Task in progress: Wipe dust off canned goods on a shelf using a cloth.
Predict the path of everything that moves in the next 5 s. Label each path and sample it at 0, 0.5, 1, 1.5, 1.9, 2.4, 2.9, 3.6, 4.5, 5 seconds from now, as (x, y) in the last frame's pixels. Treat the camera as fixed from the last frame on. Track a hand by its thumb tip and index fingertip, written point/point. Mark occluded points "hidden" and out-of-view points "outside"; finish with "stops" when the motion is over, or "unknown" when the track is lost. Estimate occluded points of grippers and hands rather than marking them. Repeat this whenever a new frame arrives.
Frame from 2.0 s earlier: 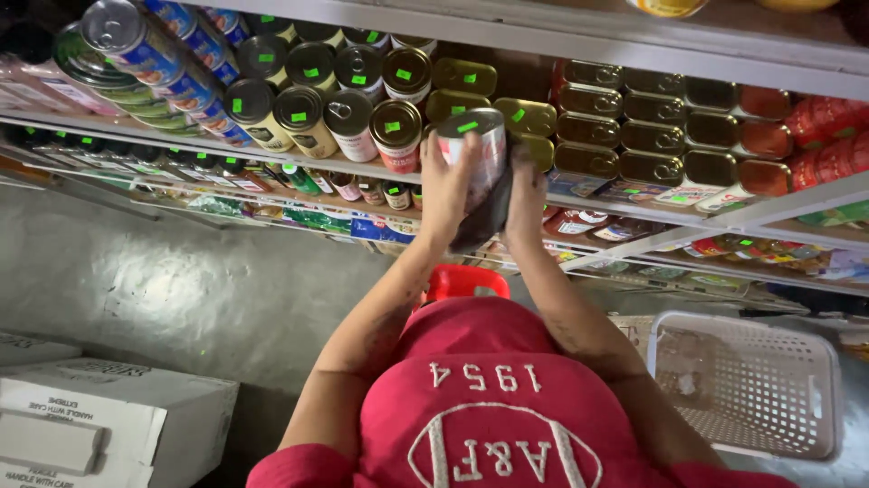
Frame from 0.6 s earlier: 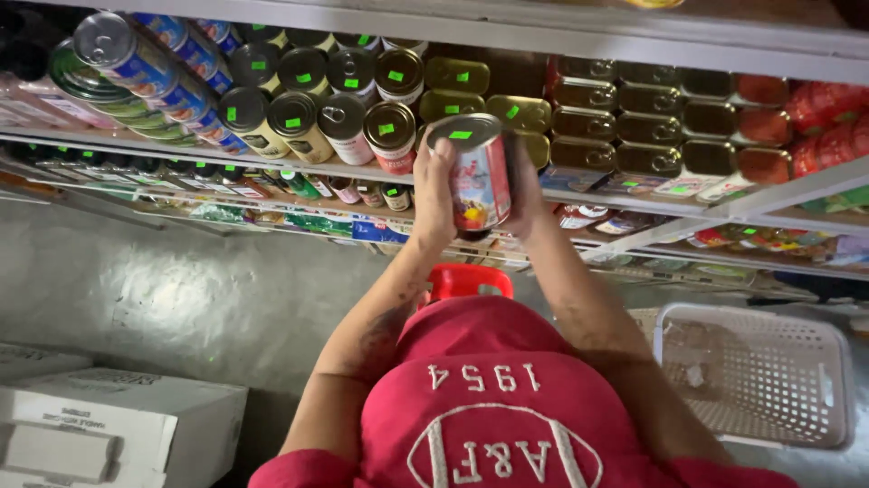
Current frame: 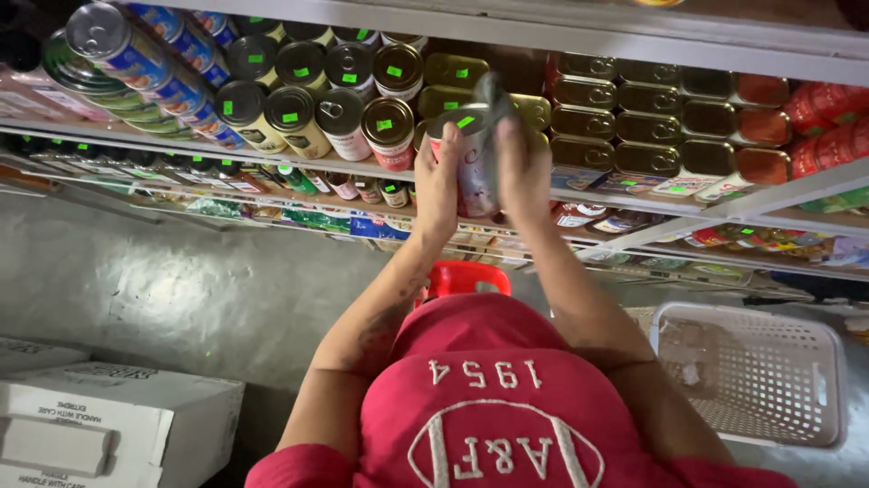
red and white fruit can with green sticker: (470, 163) (460, 140) (486, 162) (468, 149) (473, 150) (481, 146) (459, 158) (475, 151) (474, 146) (465, 149)
dark grey cloth: (494, 129) (497, 156) (505, 195) (502, 117) (495, 187) (497, 200) (486, 137) (510, 105) (496, 202) (499, 104)
left hand: (448, 122)/(458, 135) (478, 130)/(430, 107) (461, 111)/(452, 94) (462, 124)/(449, 110) (475, 118)/(449, 100) (491, 149)/(460, 88) (467, 117)/(455, 116) (490, 120)/(467, 107) (504, 178)/(455, 95) (476, 125)/(449, 95)
right hand: (482, 113)/(493, 106) (504, 119)/(496, 129) (512, 114)/(482, 119) (496, 129)/(507, 103) (503, 118)/(486, 120) (520, 119)/(488, 120) (485, 114)/(485, 111) (510, 96)/(506, 99) (523, 86)/(490, 93) (489, 115)/(491, 91)

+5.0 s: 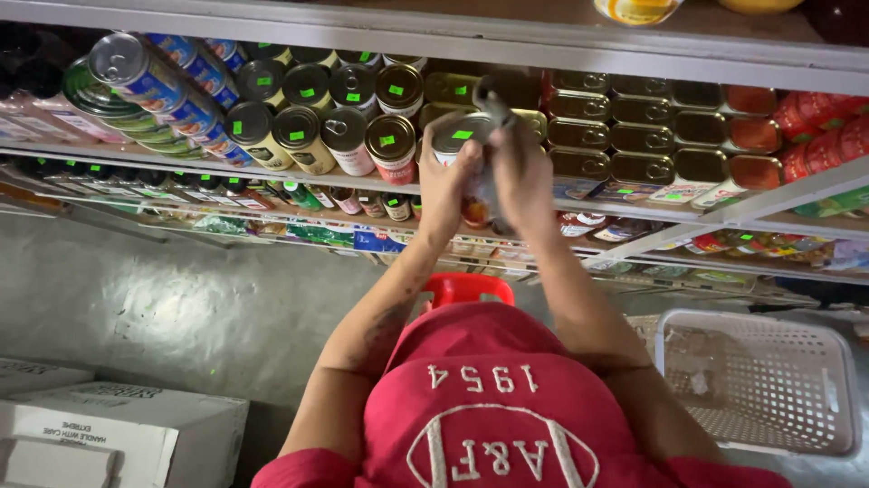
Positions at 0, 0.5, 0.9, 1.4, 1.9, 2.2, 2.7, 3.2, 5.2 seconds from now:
red and white fruit can with green sticker: (466, 163) (472, 182) outside outside outside outside outside stops
dark grey cloth: (497, 119) (515, 198) outside outside outside outside outside outside outside
left hand: (476, 140)/(449, 112) (480, 222)/(445, 140) (664, 152)/outside outside outside outside outside outside outside
right hand: (488, 130)/(489, 107) (514, 174)/(510, 140) (645, 38)/outside outside outside outside outside outside outside

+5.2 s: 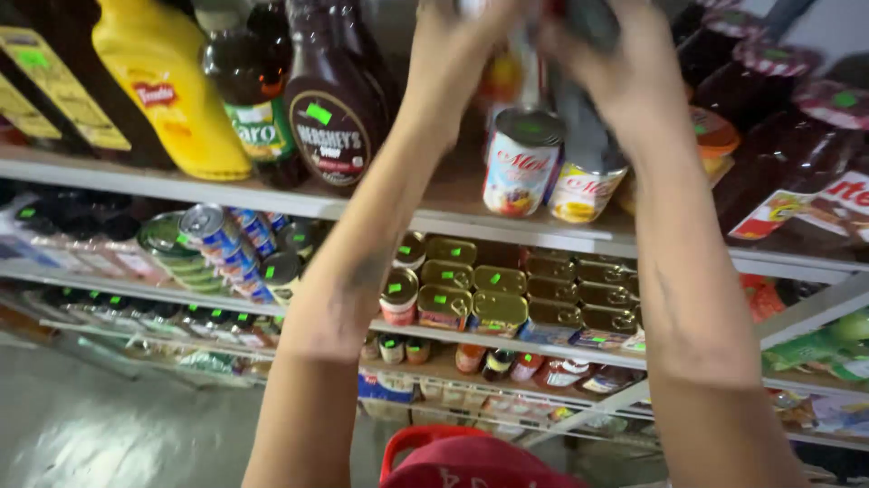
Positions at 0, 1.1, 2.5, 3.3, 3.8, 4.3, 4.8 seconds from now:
dark grey cloth: (584, 75) (493, 330) (452, 288) (458, 287) (473, 332) (489, 334) (468, 305)
red and white fruit can with green sticker: (505, 57) (464, 327) (433, 305) (432, 300) (453, 304) (466, 310) (444, 294)
left hand: (521, 28)/(499, 17) (455, 304)/(439, 290) (435, 291)/(435, 290) (438, 283)/(435, 286) (458, 288)/(435, 281) (446, 279)/(443, 272) (453, 286)/(440, 286)
right hand: (532, 42)/(557, 10) (480, 284)/(459, 292) (441, 312)/(462, 278) (447, 302)/(472, 271) (480, 287)/(469, 286) (491, 274)/(463, 275) (456, 300)/(476, 288)

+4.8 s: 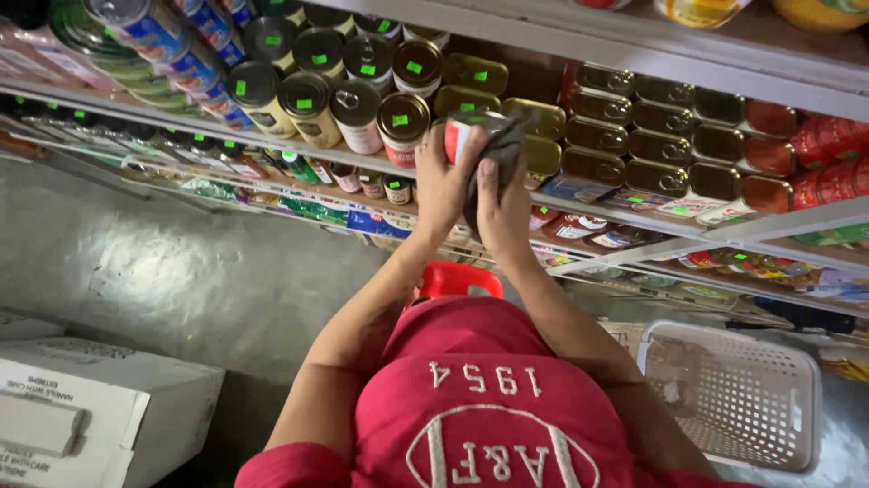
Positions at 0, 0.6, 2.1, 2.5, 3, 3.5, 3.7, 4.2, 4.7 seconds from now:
dark grey cloth: (496, 163) (492, 188) (497, 156) (500, 208) (488, 154) (499, 152) (513, 147) (507, 206) (489, 118)
red and white fruit can with green sticker: (467, 146) (473, 150) (463, 155) (478, 165) (463, 172) (462, 155) (469, 161) (483, 156) (485, 153)
left hand: (481, 137)/(462, 134) (497, 133)/(455, 113) (485, 136)/(457, 128) (467, 116)/(457, 103) (476, 126)/(468, 121) (421, 109)/(473, 122) (436, 110)/(482, 125) (496, 135)/(460, 85) (500, 190)/(480, 135)
right hand: (483, 157)/(508, 140) (500, 143)/(499, 142) (480, 155)/(502, 140) (520, 134)/(484, 136) (503, 132)/(480, 119) (476, 159)/(520, 125) (509, 138)/(515, 125) (521, 123)/(486, 126) (488, 122)/(494, 110)

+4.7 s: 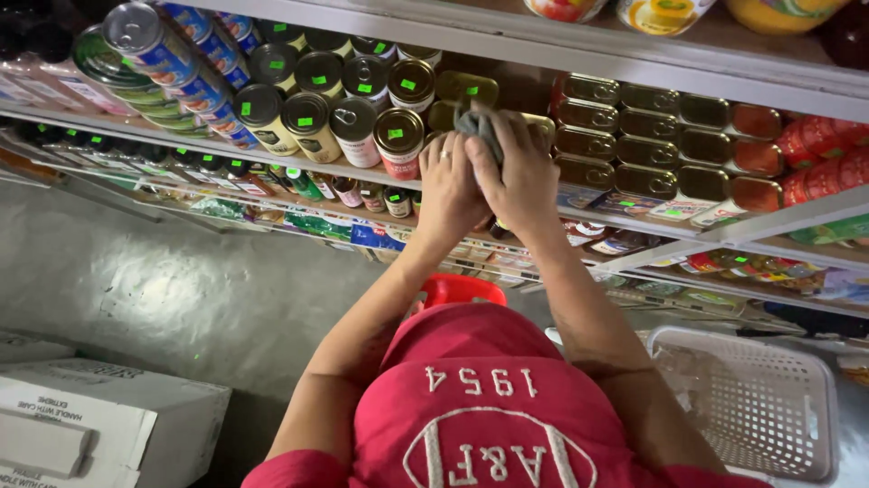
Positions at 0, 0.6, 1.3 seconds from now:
dark grey cloth: (478, 130) (517, 185) (503, 191)
left hand: (494, 199)/(473, 147) (493, 154)/(456, 107) (469, 146)/(441, 113)
right hand: (477, 133)/(483, 123) (523, 123)/(482, 126) (513, 136)/(495, 131)

